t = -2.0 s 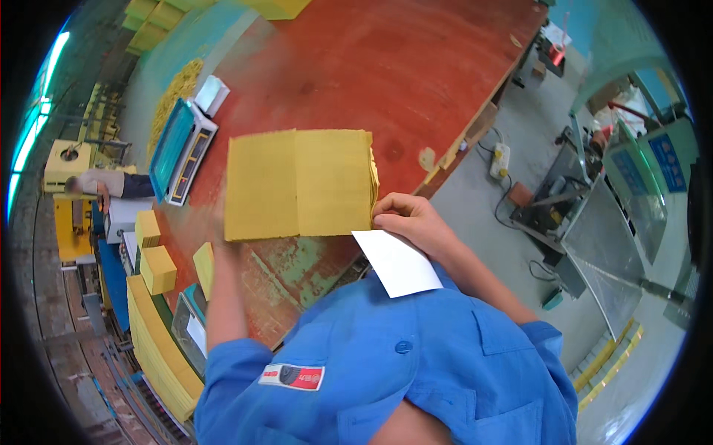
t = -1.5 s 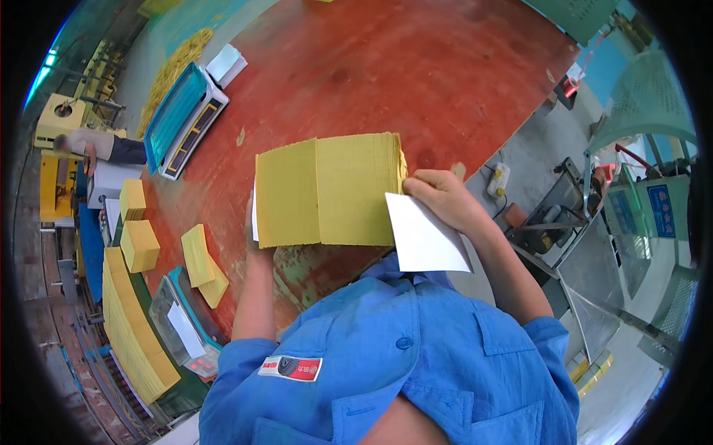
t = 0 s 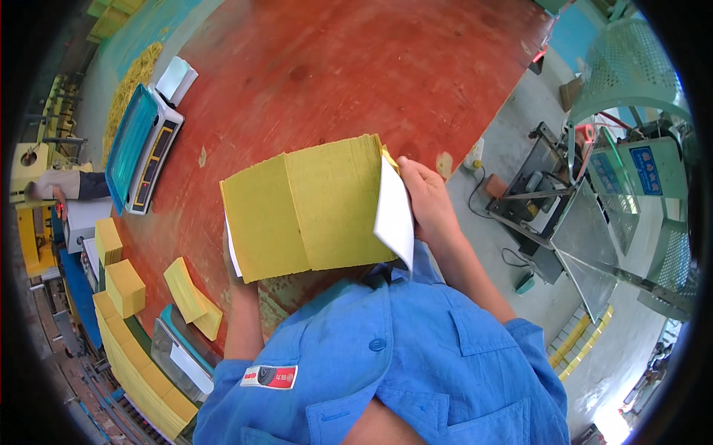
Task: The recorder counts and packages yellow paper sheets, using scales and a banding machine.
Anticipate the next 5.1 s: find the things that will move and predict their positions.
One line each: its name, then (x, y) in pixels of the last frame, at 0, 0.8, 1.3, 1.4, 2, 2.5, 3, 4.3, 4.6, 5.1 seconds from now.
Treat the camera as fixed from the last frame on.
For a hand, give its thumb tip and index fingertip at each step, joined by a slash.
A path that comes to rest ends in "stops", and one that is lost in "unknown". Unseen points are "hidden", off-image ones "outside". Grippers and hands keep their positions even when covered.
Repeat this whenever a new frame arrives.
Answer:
stack of yellow paper sheets: (306, 208) (308, 209) (305, 208) (309, 207) (335, 208) (334, 210) (347, 211) (354, 215) (357, 217) (341, 212)
white paper card: (394, 214) (397, 236) (379, 271) (376, 272) (408, 271) (417, 280) (425, 304) (429, 308) (451, 273) (431, 264)
white paper card: (232, 247) (230, 250) (219, 234) (226, 244) hidden hidden hidden hidden hidden hidden
left hand: (231, 222)/(247, 203) (231, 223)/(247, 206) (209, 227)/(225, 205) (190, 224)/(199, 193) (357, 217)/(379, 193) (354, 212)/(375, 192) (363, 202)/(403, 184) (364, 197)/(388, 188) (366, 205)/(384, 196) (364, 215)/(385, 207)
right hand: (404, 162)/(386, 176) (426, 182)/(419, 168) (390, 212)/(388, 189) (388, 214)/(385, 191) (420, 215)/(413, 202) (409, 232)/(402, 213) (404, 260)/(388, 221) (406, 269)/(385, 237) (444, 221)/(427, 214) (454, 253)/(448, 251)

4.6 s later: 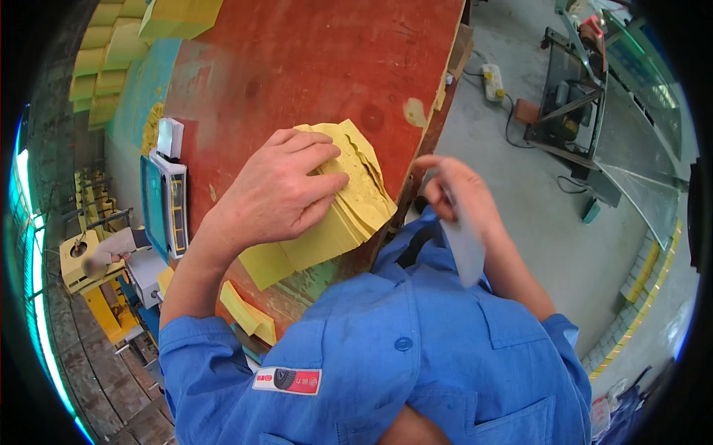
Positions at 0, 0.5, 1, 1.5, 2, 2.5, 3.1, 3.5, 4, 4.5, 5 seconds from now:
stack of yellow paper sheets: (317, 209) (299, 211) (287, 213) (282, 213) (281, 219) (311, 196) (300, 204) (301, 203) (306, 202) (304, 205) (301, 206)
white paper card: (462, 236) (442, 229) (356, 141) (349, 166) (352, 156) hidden hidden hidden hidden hidden hidden
left hand: (323, 194)/(340, 178) (325, 205)/(342, 190) (328, 204)/(342, 189) (321, 208)/(331, 182) (317, 208)/(327, 177) (249, 290)/(253, 284) (266, 258)/(269, 267) (267, 262)/(268, 270) (280, 276)/(280, 276) (276, 280)/(282, 280) (269, 275)/(270, 275)
right hand: (437, 177)/(416, 175) (466, 209)/(459, 209) (375, 137)/(384, 133) (347, 167)/(351, 154) (364, 169)/(354, 146) (375, 150)/(362, 128) (379, 147)/(366, 130) (371, 153)/(358, 135) stops

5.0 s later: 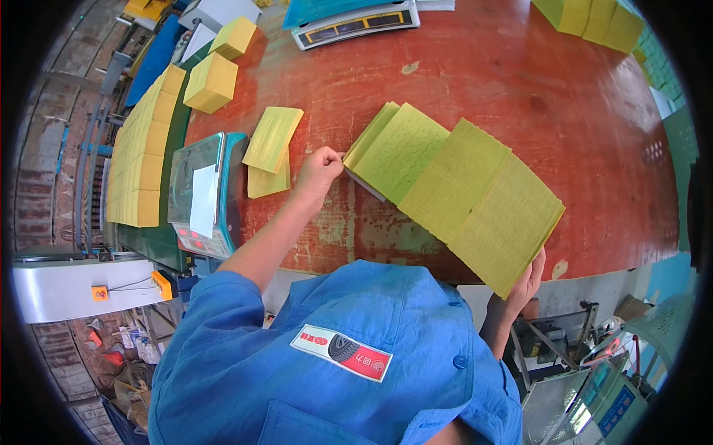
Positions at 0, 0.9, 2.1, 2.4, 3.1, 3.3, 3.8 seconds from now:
stack of yellow paper sheets: (459, 191) (480, 201) (484, 202) (485, 203) (480, 205) (481, 206) (463, 192)
white paper card: (364, 185) hidden (435, 124) hidden hidden hidden hidden
left hand: (342, 163)/(340, 164) (412, 143)/(426, 142) (422, 135)/(415, 139) (431, 136)/(424, 140) (429, 136)/(429, 148) (426, 148)/(434, 150) (365, 167)/(396, 145)

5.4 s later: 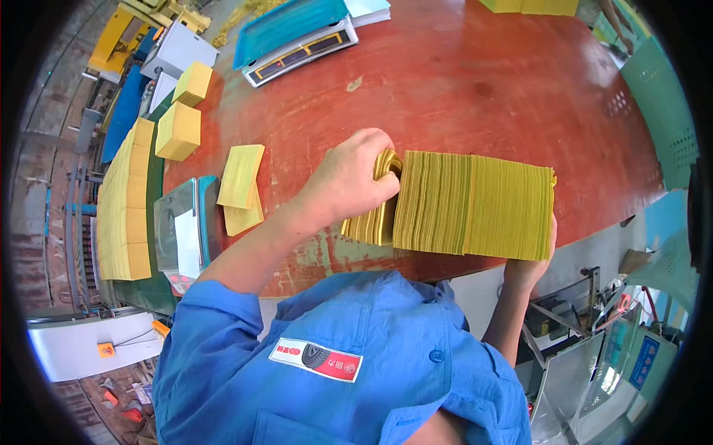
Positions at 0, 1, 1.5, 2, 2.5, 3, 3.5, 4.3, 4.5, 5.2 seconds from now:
stack of yellow paper sheets: (459, 205) (459, 203) (470, 204) (445, 206) (437, 195) (434, 192) (456, 179) (449, 156) (447, 158) (453, 158)
left hand: (384, 172)/(386, 149) (364, 143)/(372, 129) (390, 245)/(399, 182) (380, 199)/(377, 193) (376, 187)/(369, 165) (336, 162)/(359, 168) (363, 164)/(380, 147) (369, 112)/(384, 101) (368, 104)/(399, 104) (373, 101)/(397, 104)
right hand: (540, 222)/(541, 200) (541, 221)/(540, 201) (542, 227)/(542, 212) (537, 214)/(518, 213) (525, 212)/(513, 203) (525, 195)/(510, 184) (536, 197)/(528, 176) (537, 191)/(538, 171) stops

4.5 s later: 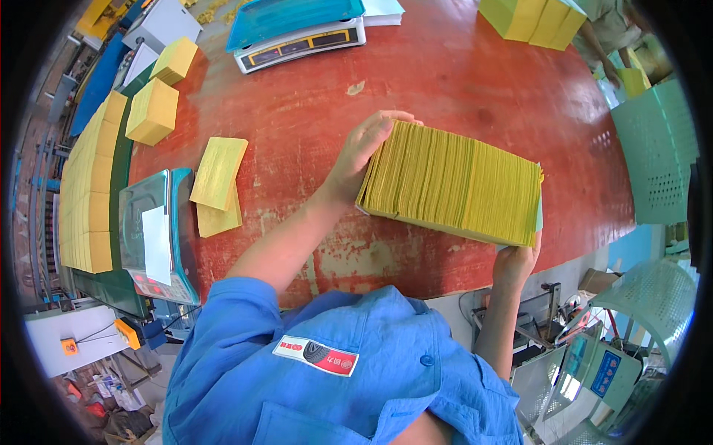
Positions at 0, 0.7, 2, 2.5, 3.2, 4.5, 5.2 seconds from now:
stack of yellow paper sheets: (451, 185) (456, 185) (426, 246) (423, 241) (457, 279) (522, 415) (541, 408)
white paper card: (539, 212) (540, 213) (487, 283) hidden hidden hidden hidden
white paper card: hidden hidden (342, 224) (333, 216) hidden (541, 390) (536, 386)
left hand: (388, 121)/(414, 124) (392, 119)/(412, 123) (354, 185)/(376, 201) (343, 191)/(361, 199) (404, 227)/(432, 231) (540, 400)/(532, 390) (527, 396)/(536, 391)
right hand: (527, 224)/(529, 205) (523, 225)/(527, 206) (502, 252)/(484, 246) (490, 262)/(477, 245) (510, 301)/(506, 280) (519, 431)/(518, 426) (530, 431)/(534, 428)

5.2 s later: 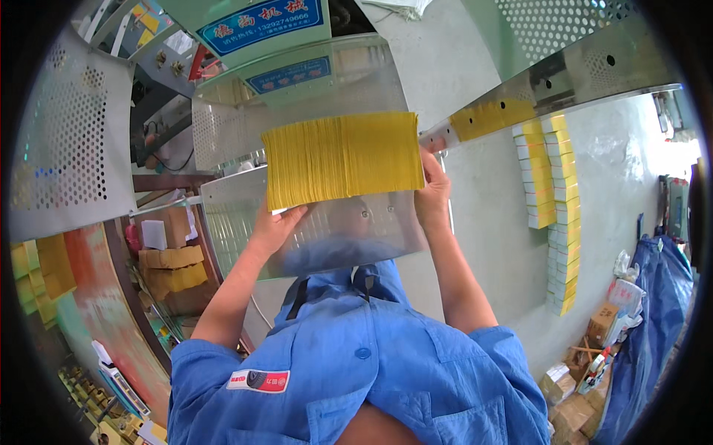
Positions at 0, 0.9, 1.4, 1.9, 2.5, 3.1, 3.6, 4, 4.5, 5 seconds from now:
stack of yellow paper sheets: (345, 158) (346, 163) (355, 165) (358, 159) (355, 193) (349, 196) (348, 195) (347, 195) (337, 146) (368, 196)
white paper card: (278, 210) hidden hidden (297, 213) (285, 213) (272, 200) (270, 188) (273, 188) (287, 191) (307, 194)
left hand: (306, 214)/(301, 193) (321, 211)/(303, 184) (324, 216)/(306, 185) (324, 213)/(302, 174) (280, 203)/(296, 202) (272, 198)/(283, 197) (269, 200)/(282, 196) (270, 200)/(294, 186) (275, 159)/(289, 143) (323, 218)/(295, 190)
right hand: (409, 166)/(408, 150) (348, 206)/(361, 132) (398, 195)/(401, 147) (413, 194)/(415, 176) (416, 181)/(418, 187) (421, 185)/(412, 181) (421, 180)/(407, 178) (422, 177)/(408, 166) (409, 129)/(392, 118) (441, 179)/(417, 170)

